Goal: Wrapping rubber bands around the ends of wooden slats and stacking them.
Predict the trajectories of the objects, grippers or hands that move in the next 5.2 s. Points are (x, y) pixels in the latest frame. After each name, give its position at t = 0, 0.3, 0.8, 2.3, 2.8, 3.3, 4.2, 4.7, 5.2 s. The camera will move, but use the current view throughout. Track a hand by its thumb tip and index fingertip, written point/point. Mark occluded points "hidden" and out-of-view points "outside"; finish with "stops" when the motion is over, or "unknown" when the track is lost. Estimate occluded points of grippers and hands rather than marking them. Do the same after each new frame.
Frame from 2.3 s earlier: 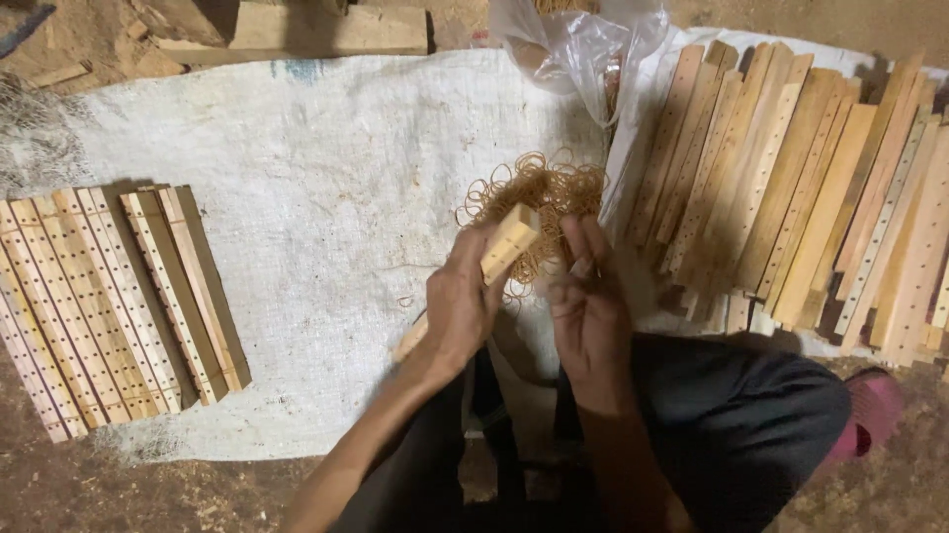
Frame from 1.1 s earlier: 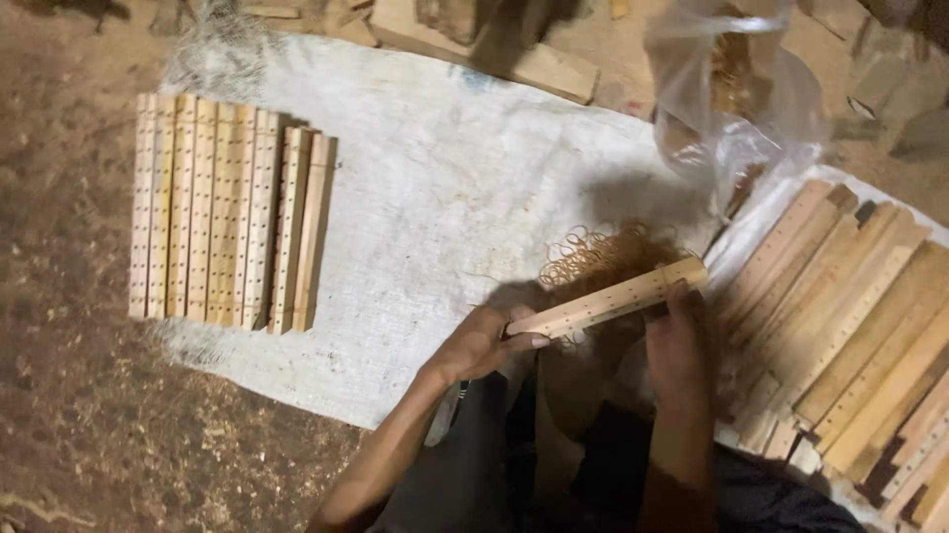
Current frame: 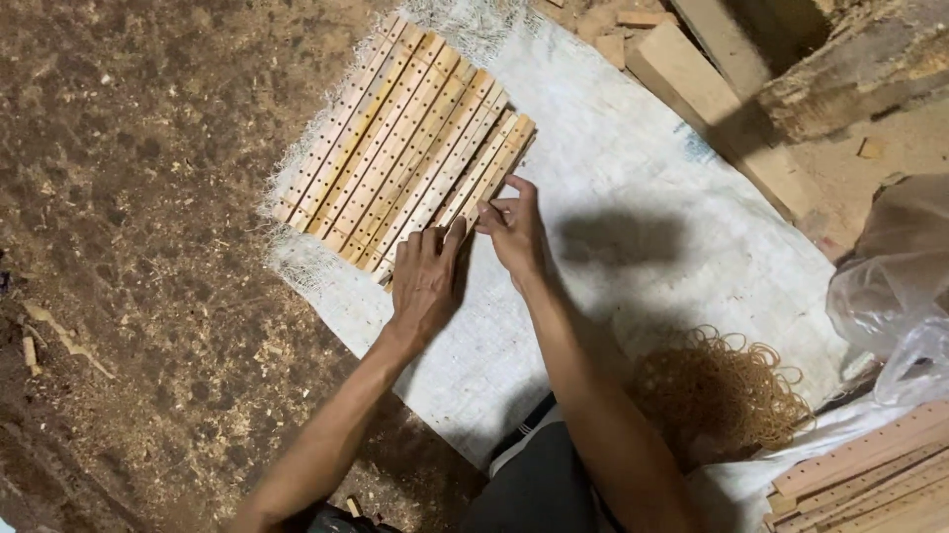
banded pair of drilled wooden slats: (485, 185) (482, 176) (524, 233) stops
pair of pinkish drilled wooden slats: hidden hidden hidden outside outside outside (929, 526) (937, 532) outside
left hand: (455, 257)/(466, 217) (449, 249)/(455, 215) (505, 247)/(511, 228) outside outside outside outside outside outside
right hand: (486, 203)/(516, 178) (473, 222)/(493, 176) (628, 344)/(636, 320) outside outside outside outside outside outside

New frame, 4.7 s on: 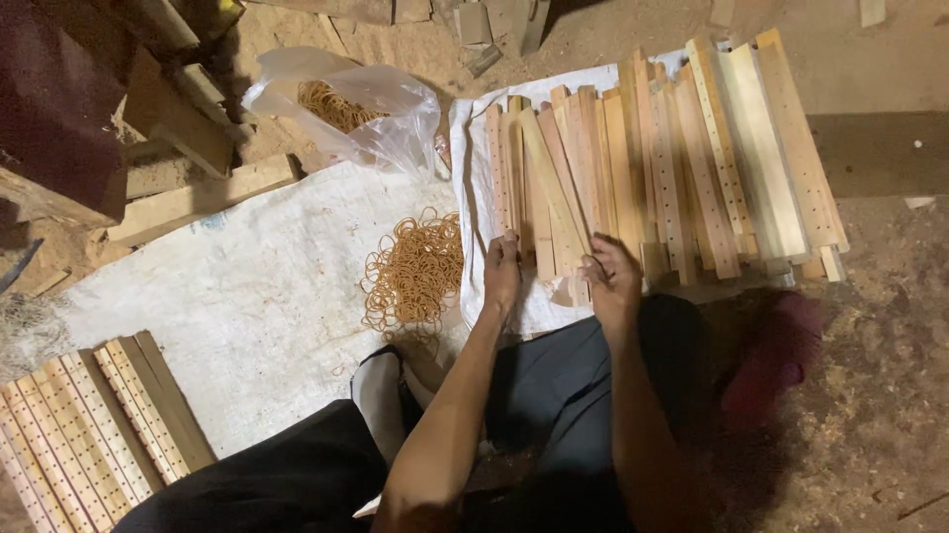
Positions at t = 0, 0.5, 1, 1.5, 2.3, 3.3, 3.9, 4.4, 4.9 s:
pair of pinkish drilled wooden slats: (509, 181) (516, 177) (430, 193) (583, 211) (576, 232) (407, 246) (374, 263) (375, 272) (343, 265)
pinkish drilled wooden slat: (543, 215) (547, 199) (514, 255) (541, 250) (568, 251) hidden hidden hidden hidden
left hand: (509, 232)/(519, 244) (520, 220)/(531, 233) (472, 222)/(475, 236) (544, 262)/(533, 235) (521, 263)/(522, 222) (393, 312)/(396, 289) (373, 308)/(390, 298) (375, 300)/(391, 296) (364, 294)/(360, 300)
right hand: (585, 254)/(596, 233) (599, 260)/(597, 234) (615, 268)/(598, 256) (648, 258)/(641, 251) (649, 241)/(651, 230) (408, 259)/(409, 243) (363, 256)/(365, 257) (366, 267)/(376, 265) (449, 293)/(443, 279)

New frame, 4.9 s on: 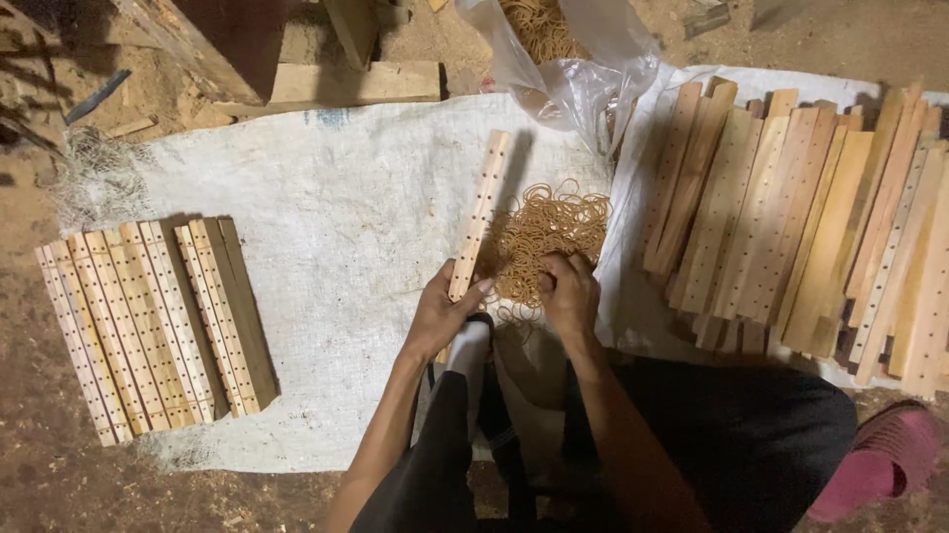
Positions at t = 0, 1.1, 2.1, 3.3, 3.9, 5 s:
pair of pinkish drilled wooden slats: (474, 237) (518, 276) (502, 270) (498, 283) (360, 249) (424, 338)
left hand: (494, 285)/(480, 284) (488, 329)/(482, 315) (493, 333)/(483, 311) (479, 343)/(469, 322) (405, 273)/(415, 258) (479, 310)/(477, 275)
right hand: (541, 277)/(542, 261) (573, 212)/(575, 211) (567, 235)/(577, 187) (514, 281)/(514, 237) (468, 319)/(472, 281) (488, 273)/(483, 261)

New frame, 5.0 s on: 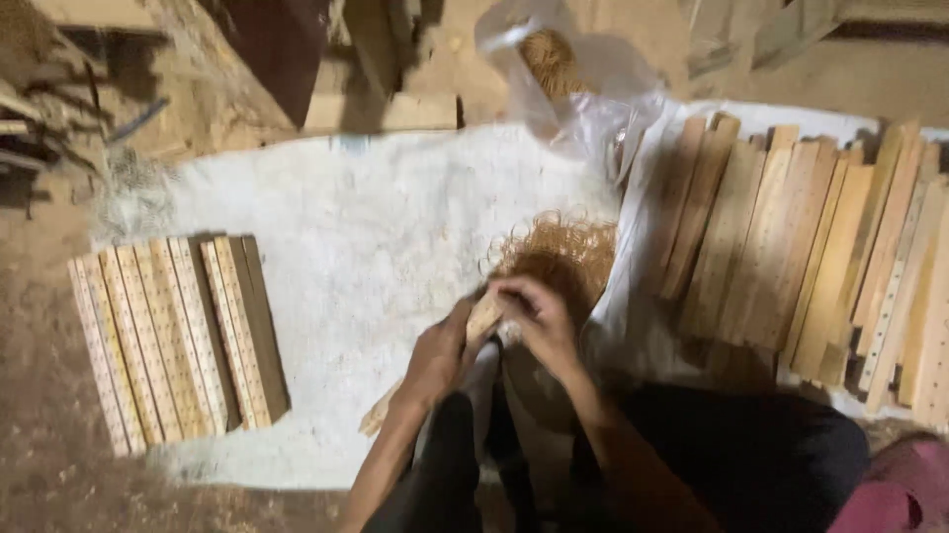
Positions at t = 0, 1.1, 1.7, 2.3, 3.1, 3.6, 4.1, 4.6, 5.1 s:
pair of pinkish drilled wooden slats: (433, 361) (442, 371) (453, 344) (447, 345) (457, 331) (355, 351) (244, 388) (172, 391) (198, 381)
left hand: (487, 335)/(484, 300) (501, 343)/(496, 306) (489, 327)/(477, 286) (476, 323)/(452, 300) (483, 358)/(458, 309) (384, 395)/(383, 379) (287, 457)/(294, 447) (229, 476)/(236, 471) (242, 461)/(218, 471)
right hand: (495, 299)/(490, 287) (519, 312)/(517, 310) (497, 347)/(513, 353) (516, 327)/(517, 286) (485, 306)/(482, 290) (381, 302)/(380, 294) (270, 345)/(279, 333) (192, 354)/(204, 332) (215, 358)/(208, 325)

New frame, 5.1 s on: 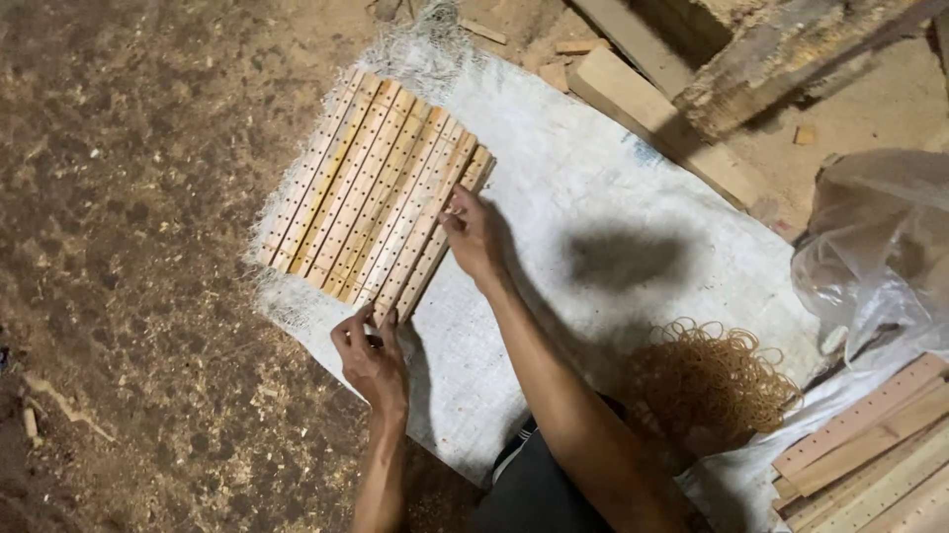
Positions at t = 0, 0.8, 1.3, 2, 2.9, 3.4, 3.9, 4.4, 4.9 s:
pair of pinkish drilled wooden slats: (439, 237) (556, 270) stops
pair of pale drilled wooden slats: (911, 483) (911, 483) (911, 483) (925, 451) (889, 430) (882, 417) (870, 388) (816, 363) (702, 339)
left hand: (391, 316)/(371, 309) (790, 416)/(782, 393) outside outside/(896, 496) (870, 507)/(848, 495) (865, 497)/(844, 484) (868, 498)/(874, 478) (919, 484)/(877, 467) (785, 397)/(743, 405)
right hand: (443, 220)/(456, 188) (767, 396)/(770, 382) outside (845, 508)/(855, 500) (838, 511)/(886, 525) (828, 515)/(830, 513) (827, 505)/(848, 493) (787, 481)/(802, 463) (787, 460)/(788, 443)

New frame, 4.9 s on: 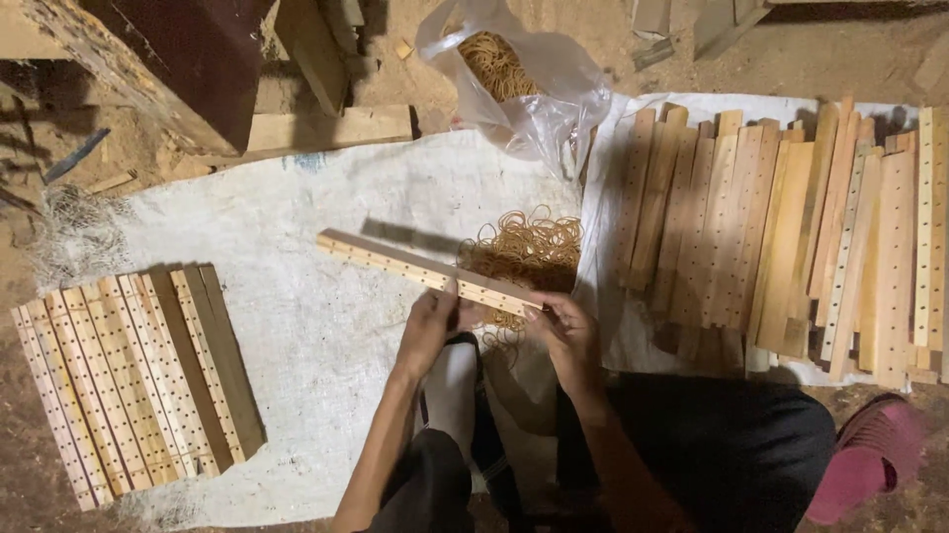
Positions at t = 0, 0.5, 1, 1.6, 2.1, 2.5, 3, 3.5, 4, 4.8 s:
pair of pale drilled wooden slats: (430, 274) (402, 364) (397, 377) (402, 369) (408, 365) (418, 360) (421, 363) (420, 325) (437, 321) (433, 357)
left hand: (463, 280)/(470, 303) (467, 355)/(468, 321) (465, 326)/(463, 292) (469, 321)/(461, 310) (477, 323)/(467, 315) (484, 334)/(476, 323) (478, 326)/(473, 304) (453, 299)/(445, 281) (460, 306)/(448, 296) (482, 349)/(472, 308)
right hand: (527, 312)/(530, 295) (480, 332)/(478, 314) (509, 285)/(510, 274) (509, 282)/(512, 275) (520, 287)/(529, 284) (509, 283)/(513, 279) (487, 317)/(488, 322) (458, 352)/(475, 358) (502, 327)/(509, 280) (456, 337)/(459, 292)

